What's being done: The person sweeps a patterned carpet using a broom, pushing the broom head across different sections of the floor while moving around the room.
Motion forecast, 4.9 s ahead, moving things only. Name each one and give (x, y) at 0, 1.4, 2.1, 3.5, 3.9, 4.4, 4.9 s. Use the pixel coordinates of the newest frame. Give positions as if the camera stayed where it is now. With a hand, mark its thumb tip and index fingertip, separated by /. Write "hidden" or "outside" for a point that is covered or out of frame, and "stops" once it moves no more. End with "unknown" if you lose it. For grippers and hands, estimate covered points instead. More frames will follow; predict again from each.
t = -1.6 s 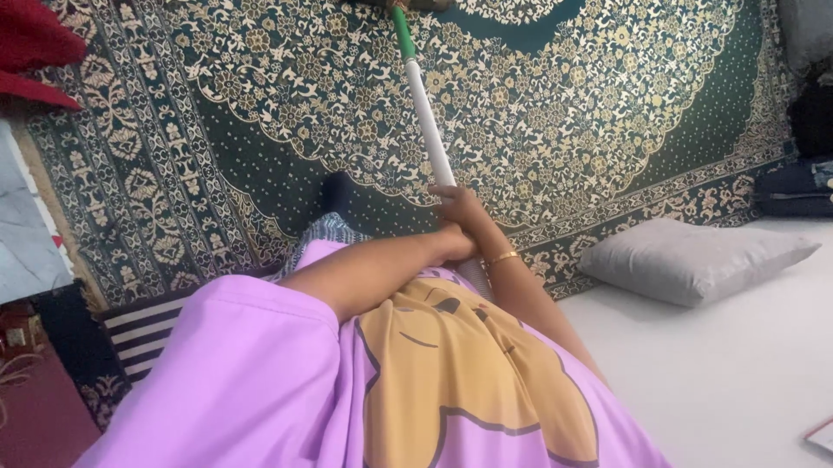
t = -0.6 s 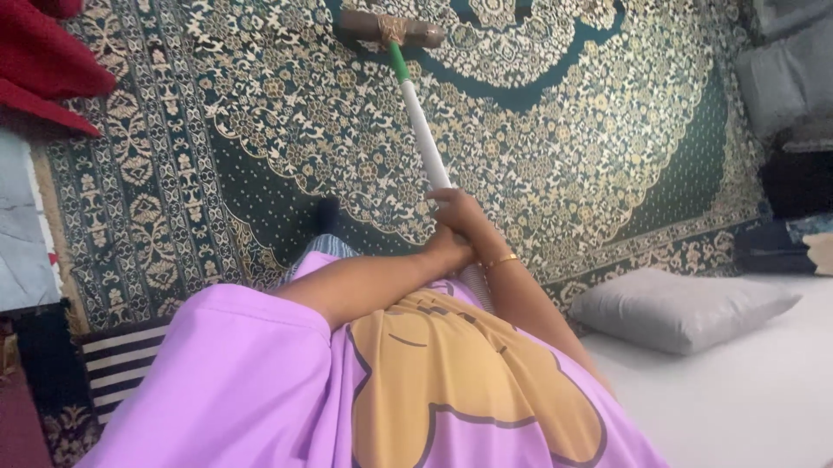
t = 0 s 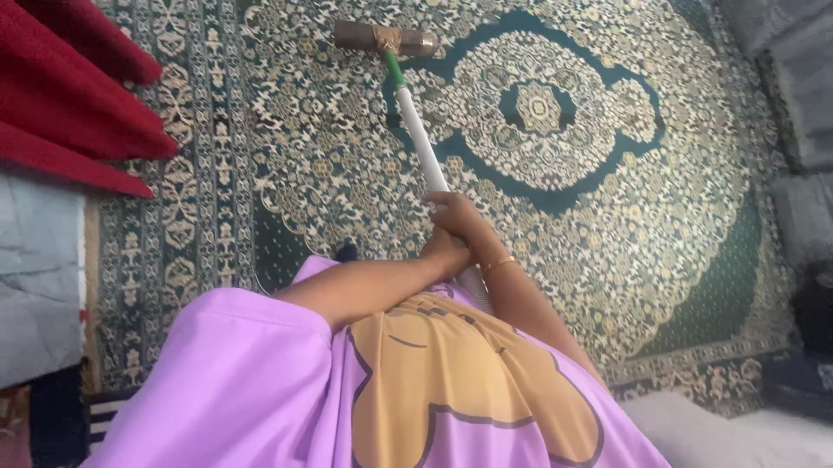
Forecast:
broom with white and green handle: (422, 140) outside outside outside outside outside outside
left hand: (484, 249)/(466, 231) outside outside outside outside outside outside
right hand: (437, 216)/(425, 199) outside outside outside outside outside outside

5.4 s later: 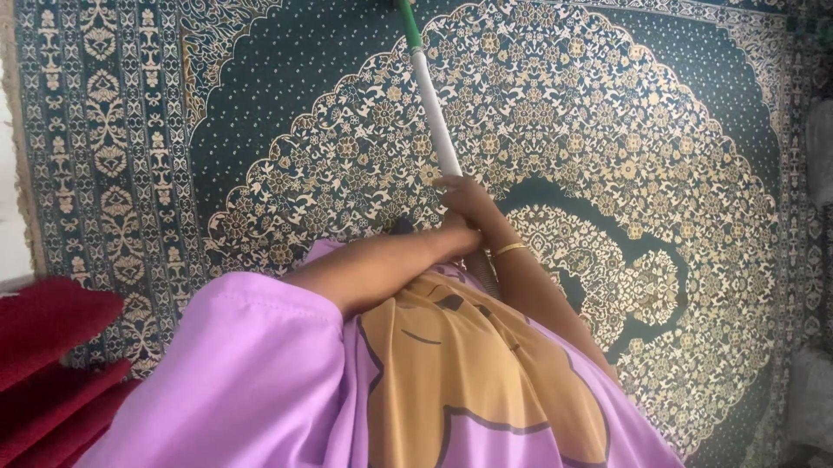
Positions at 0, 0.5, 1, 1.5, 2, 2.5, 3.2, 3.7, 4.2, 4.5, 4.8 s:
broom with white and green handle: (435, 114) (403, 142) (399, 167) (427, 202) (456, 240) (465, 279) (429, 314) (425, 347) (460, 378) (471, 397) (482, 420)
right hand: (448, 201)/(436, 183) (416, 229)/(407, 212) (406, 254)/(398, 233) (436, 284)/(430, 263) (464, 316)/(462, 295) (477, 355)/(467, 330) (440, 388)/(432, 365) (432, 422)/(421, 401) (468, 448)/(457, 428) (484, 464)/(474, 443) outside/(484, 466)

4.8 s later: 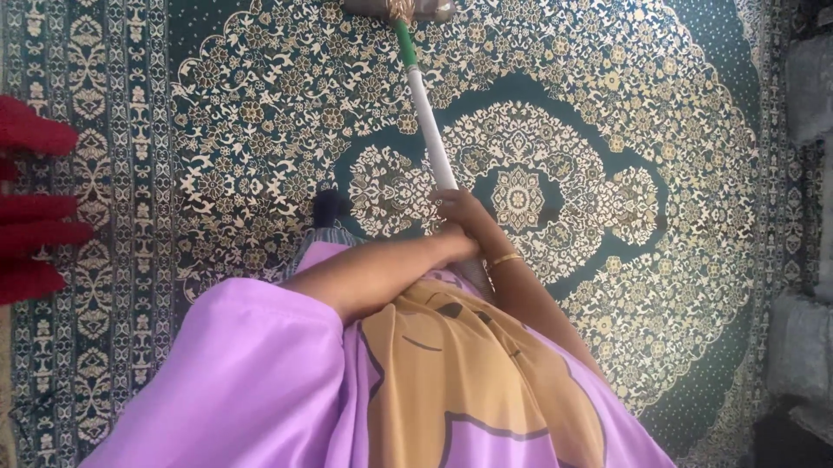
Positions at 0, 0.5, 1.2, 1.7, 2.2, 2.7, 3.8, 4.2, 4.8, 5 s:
broom with white and green handle: (429, 130) (427, 148) (375, 196) (368, 218) (391, 261) (409, 304) (386, 356) (357, 383) outside outside
right hand: (441, 212)/(431, 201) (439, 229)/(427, 217) (383, 282)/(377, 257) (376, 307)/(367, 287) (398, 344)/(389, 323) (414, 382)/(407, 362) (393, 438)/(384, 416) (357, 466)/(352, 441) outside/(369, 451) outside/(378, 454)

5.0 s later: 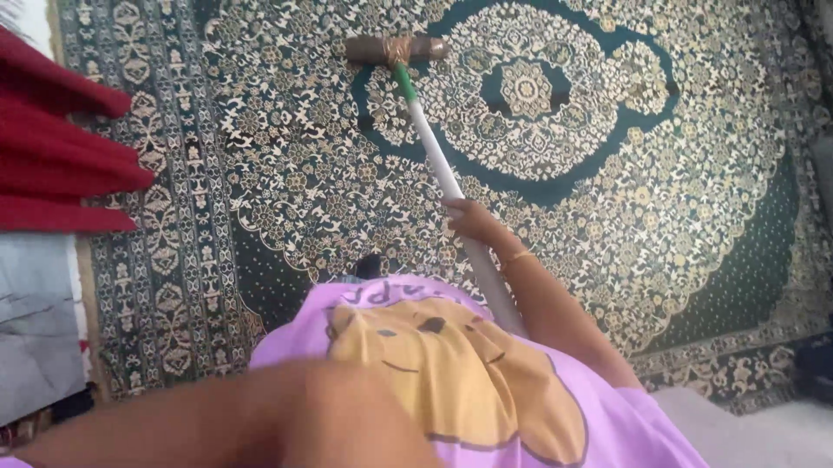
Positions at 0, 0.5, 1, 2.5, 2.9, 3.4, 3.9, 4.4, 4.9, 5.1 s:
broom with white and green handle: (433, 151) (472, 190) (482, 197) (389, 237) (408, 270) (440, 321) (458, 348) (379, 294) (207, 151) (175, 103)
right hand: (451, 226)/(442, 204) (482, 248)/(472, 232) (489, 251)/(483, 235) (405, 320)/(401, 290) (431, 355)/(421, 324) (463, 395)/(453, 367) (482, 413)/(467, 386) (420, 342)/(403, 320) (285, 218)/(269, 199) (258, 169)/(241, 151)

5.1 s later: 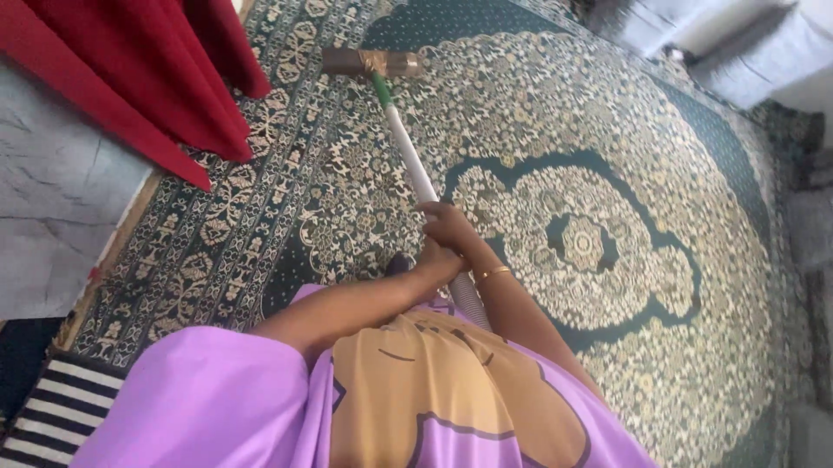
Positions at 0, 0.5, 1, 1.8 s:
broom with white and green handle: (410, 155) (433, 26) outside outside
left hand: (476, 257)/(458, 230) (498, 97)/(480, 86) outside outside
right hand: (429, 228)/(419, 207) (454, 98)/(441, 86) outside outside

